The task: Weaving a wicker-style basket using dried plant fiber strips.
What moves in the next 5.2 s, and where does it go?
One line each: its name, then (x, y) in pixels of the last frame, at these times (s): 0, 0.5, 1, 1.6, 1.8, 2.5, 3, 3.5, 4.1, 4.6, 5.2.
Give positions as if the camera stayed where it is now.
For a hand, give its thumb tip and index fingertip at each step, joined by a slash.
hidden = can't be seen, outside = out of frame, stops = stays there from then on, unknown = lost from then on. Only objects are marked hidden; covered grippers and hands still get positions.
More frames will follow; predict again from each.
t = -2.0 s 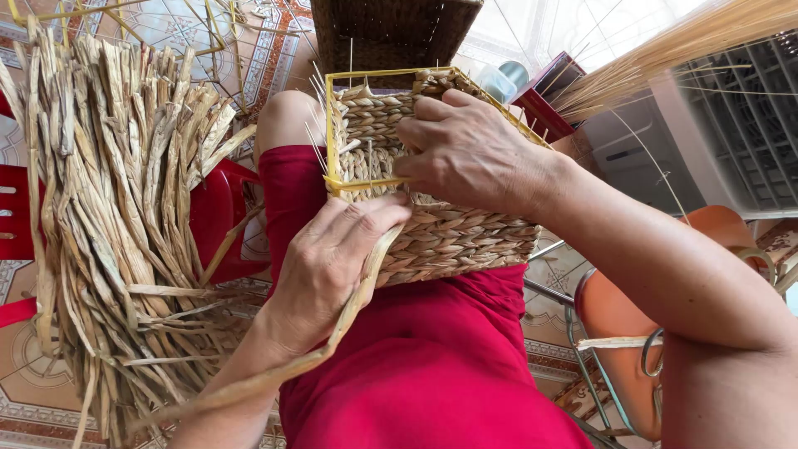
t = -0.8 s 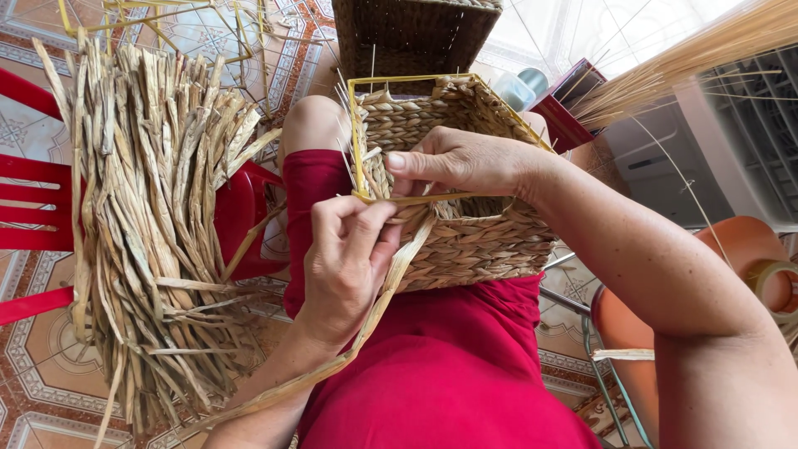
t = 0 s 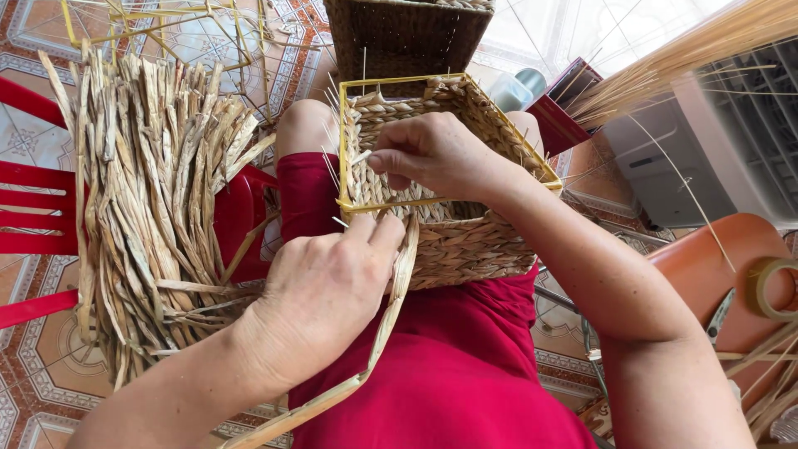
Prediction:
dried fiber strip: (368, 369) (350, 376) (361, 368) (225, 159) (231, 176) (302, 224) (351, 266) (365, 252) (325, 279) (332, 268) (324, 283)
left hand: (382, 259)/(380, 239) (349, 274)/(356, 267) (352, 282)/(361, 252) (380, 224)/(376, 208) (375, 235)/(375, 233) (303, 228)/(295, 209) (352, 278)/(361, 273) (374, 272)/(365, 257) (370, 210)/(386, 189) (336, 215)/(342, 203) (287, 214)/(284, 197)
right hand: (369, 161)/(383, 168) (396, 164)/(396, 159) (424, 254)/(399, 226) (403, 209)/(402, 196) (406, 204)/(403, 196) (393, 204)/(398, 199) (390, 245)/(374, 219) (383, 215)/(377, 203) (401, 246)/(377, 201) (511, 224)/(501, 223) (502, 225)/(487, 230)

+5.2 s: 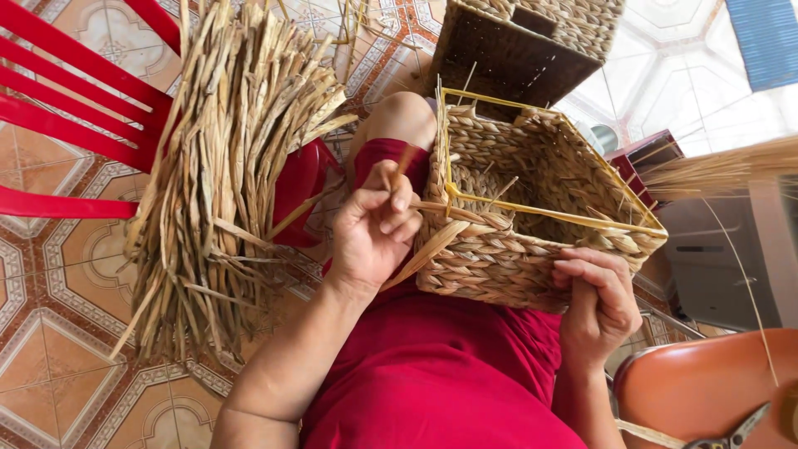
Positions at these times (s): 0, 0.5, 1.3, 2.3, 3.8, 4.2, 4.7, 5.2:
woven basket with yellow wire frame: (534, 202) (542, 206) (549, 215) (556, 207) (552, 206) (584, 212) (516, 189) (532, 169)
dried fiber strip: (421, 257) (421, 257) (421, 257) (431, 269) (426, 216) (468, 229) (533, 145) (539, 141)
long dried fiber strip: hidden hidden (439, 202) (318, 252) (408, 220) (423, 208) (514, 301) (529, 304)
left hand: (386, 192)/(389, 176) (253, 148)/(236, 148) (314, 186)/(333, 179) (448, 228)/(451, 203) (455, 207)/(446, 193) (448, 139)/(458, 129) (410, 120)/(409, 119) (465, 130)/(449, 74)
right hand: (581, 265)/(566, 265) (584, 266)/(571, 267) (623, 308)/(661, 224) (485, 217)/(487, 177) (477, 223)/(485, 177) (572, 220)/(588, 199) (672, 207)/(685, 190) (655, 190)/(651, 175)

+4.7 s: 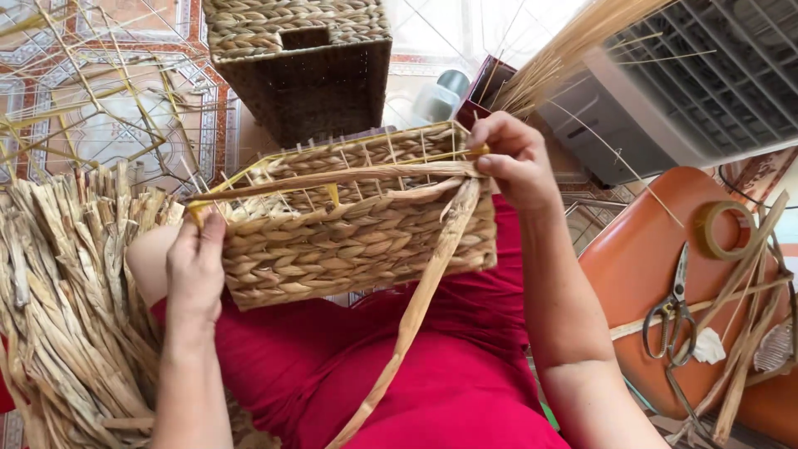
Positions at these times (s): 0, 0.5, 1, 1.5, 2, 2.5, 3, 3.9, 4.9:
woven basket with yellow wire frame: (355, 218) (347, 203) (353, 204) (336, 207) (329, 213) (330, 209) (332, 207) (333, 209) (337, 203)
dried fiber strip: (337, 178) (336, 176) (366, 192) (350, 118) (449, 112) (311, 168) (299, 168) (323, 218) (416, 284)
long dried fiber strip: (409, 324) (424, 317) (419, 317) (416, 316) (418, 318) (415, 316) (433, 175) (298, 177) (282, 268)
left hand: (216, 219)/(226, 207) (255, 213)/(190, 184) (287, 224)/(267, 221) (420, 308)/(399, 281) (461, 171)/(460, 170) (402, 191)/(397, 179) (412, 180)/(413, 170) (415, 216)/(404, 216) (445, 207)/(441, 196)
right hand: (486, 160)/(485, 140) (468, 149)/(457, 137) (472, 167)/(469, 137) (447, 162)/(452, 149) (453, 151)/(452, 142) (444, 150)/(447, 144) (458, 148)/(456, 139) (428, 164)/(427, 148) (430, 160)/(425, 156)

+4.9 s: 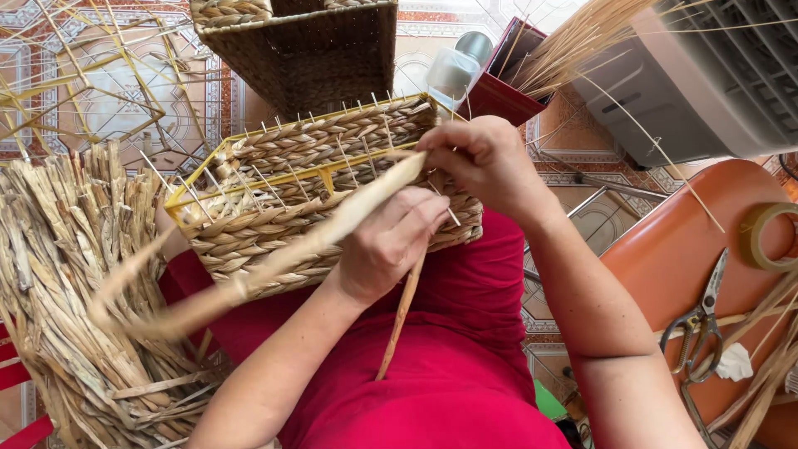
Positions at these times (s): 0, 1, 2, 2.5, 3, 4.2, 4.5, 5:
dried fiber strip: (405, 299) (381, 190) (292, 213) (304, 232) (331, 197) (364, 219) (352, 199) (324, 176)
long dried fiber strip: (268, 268) (270, 247) (261, 300) (262, 294) (235, 162) (230, 237) (223, 273) (216, 270)
left hand: (444, 209)/(440, 198) (358, 207)/(366, 213) (364, 191)/(350, 182) (372, 219)/(381, 178) (361, 217)/(338, 199) (353, 240)/(331, 196) (338, 226)/(349, 189) (347, 176)/(342, 147)
right hand: (434, 150)/(427, 146) (418, 194)/(407, 164) (412, 173)/(405, 165) (423, 155)/(424, 148) (392, 180)/(396, 166) (387, 174)/(395, 164) (396, 184)/(390, 165) (379, 182)/(378, 170)

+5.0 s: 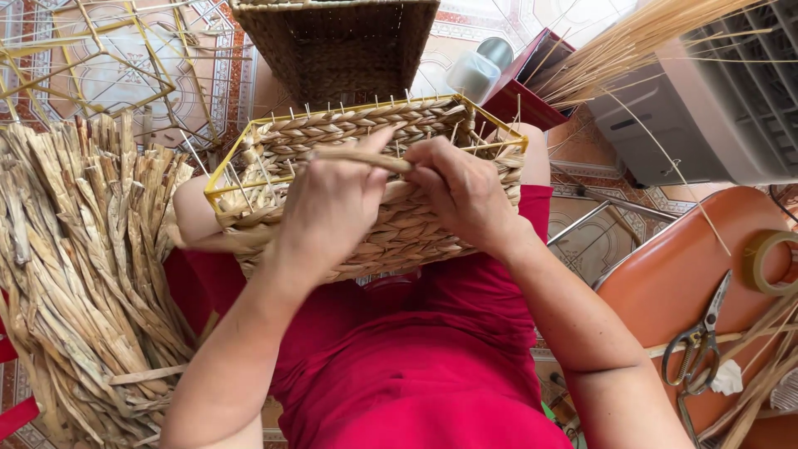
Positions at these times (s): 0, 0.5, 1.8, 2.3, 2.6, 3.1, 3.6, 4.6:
dried fiber strip: (362, 157) (380, 209) (395, 246) (355, 251) (372, 232) (375, 233) (373, 242) (368, 242)
long dried fiber strip: (243, 242) (252, 285) (297, 71) (276, 203) (277, 204) (263, 147) (304, 215) (385, 161)
left hand: (385, 160)/(383, 130) (364, 195)/(354, 181) (386, 230)/(381, 211) (384, 188)/(371, 170) (392, 171)/(379, 165) (397, 177)/(387, 165) (390, 179)/(378, 171) (365, 187)/(355, 162)
right hand: (415, 169)/(417, 157) (406, 181)/(401, 167) (407, 178)/(397, 159) (428, 193)/(402, 169) (392, 129)/(369, 127) (392, 166)/(383, 173) (406, 139)/(383, 149) (390, 150)/(375, 150)

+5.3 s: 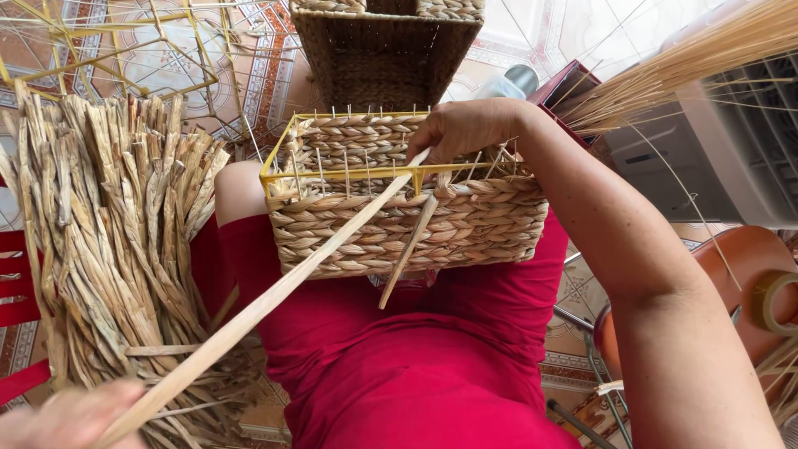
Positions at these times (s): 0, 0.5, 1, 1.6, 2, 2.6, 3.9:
dried fiber strip: (408, 252) (408, 252) (408, 252) (408, 243) (401, 235) (372, 185) (363, 191)
long dried fiber strip: (268, 299) (209, 298) (254, 104) (281, 229) (275, 237) (286, 203) (312, 272)
left hand: (180, 353)/(163, 347) (212, 321)/(166, 281) (366, 154)/(369, 128) (303, 239)/(325, 237) (300, 250)/(317, 253) (371, 197)/(372, 174) (324, 259)/(299, 223)
right hand: (426, 170)/(405, 165) (420, 171)/(403, 168) (475, 182)/(476, 171) (448, 196)/(431, 180) (492, 193)/(487, 172) (410, 191)/(404, 169) (459, 172)/(452, 151)

